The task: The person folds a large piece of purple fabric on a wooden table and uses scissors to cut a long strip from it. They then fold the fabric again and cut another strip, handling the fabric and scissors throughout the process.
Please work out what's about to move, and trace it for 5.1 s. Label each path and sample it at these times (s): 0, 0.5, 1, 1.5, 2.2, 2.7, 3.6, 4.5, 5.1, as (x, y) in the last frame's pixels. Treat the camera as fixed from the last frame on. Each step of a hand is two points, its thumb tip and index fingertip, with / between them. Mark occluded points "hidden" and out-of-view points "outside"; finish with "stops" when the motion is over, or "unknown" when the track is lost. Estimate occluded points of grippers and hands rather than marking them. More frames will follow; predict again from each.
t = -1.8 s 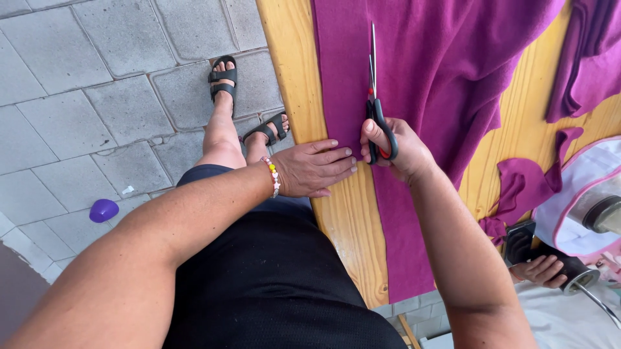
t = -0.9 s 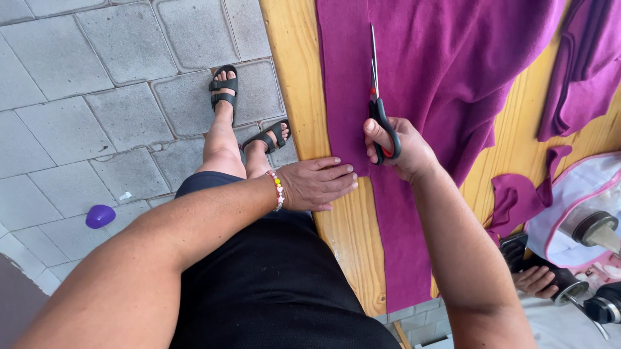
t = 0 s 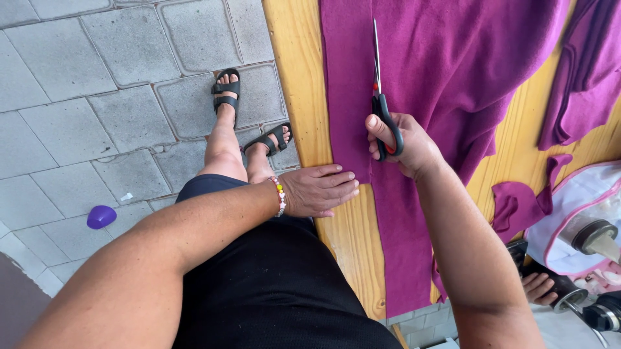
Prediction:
black and red handled scissors: (378, 93) (379, 82) (378, 68) (378, 52) (378, 41) (376, 32) (373, 38) (372, 16) outside
left hand: (335, 214)/(355, 192) (336, 213)/(356, 192) (336, 213)/(355, 191) (334, 213)/(356, 191) (334, 213)/(356, 192) (326, 227)/(353, 196) (253, 43)/outside (258, 45)/outside (257, 46)/outside
right hand: (366, 115)/(369, 137) (367, 103)/(368, 127) (364, 90)/(366, 116) (365, 73)/(366, 102) (365, 59)/(366, 92) (363, 50)/(367, 81) (348, 69)/(361, 80) (348, 48)/(362, 62) (350, 31)/(365, 49)

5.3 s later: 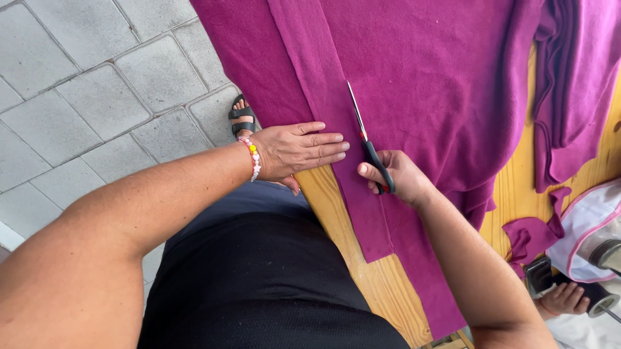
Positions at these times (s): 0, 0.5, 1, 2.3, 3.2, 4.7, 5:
black and red handled scissors: (368, 142) (366, 129) (362, 120) (354, 90) (346, 64) (341, 177) (341, 175)
left hand: (295, 203)/(343, 155) (297, 203)/(344, 154) (298, 202)/(343, 154) (298, 201)/(343, 154) (294, 200)/(343, 154) (295, 196)/(310, 149) (295, 194)/(310, 149)
right hand: (356, 169)/(369, 175) (355, 159)/(367, 165) (351, 149)/(363, 156) (341, 118)/(353, 130) (334, 91)/(346, 109) (332, 206)/(345, 210) (335, 203)/(348, 209)

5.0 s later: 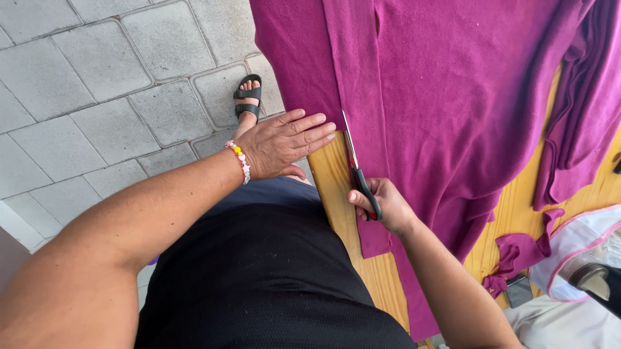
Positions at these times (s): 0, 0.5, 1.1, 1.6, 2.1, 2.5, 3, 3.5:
black and red handled scissors: (356, 169) (357, 160) (354, 153) (353, 146) (354, 137) (354, 130) (353, 119) (350, 114)
right hand: (346, 196)/(358, 204) (345, 188)/(359, 197) (343, 180)/(352, 188) (342, 173)/(351, 183) (342, 163)/(350, 176) (342, 157)/(350, 170) (339, 146)/(348, 159) (339, 142)/(349, 155)

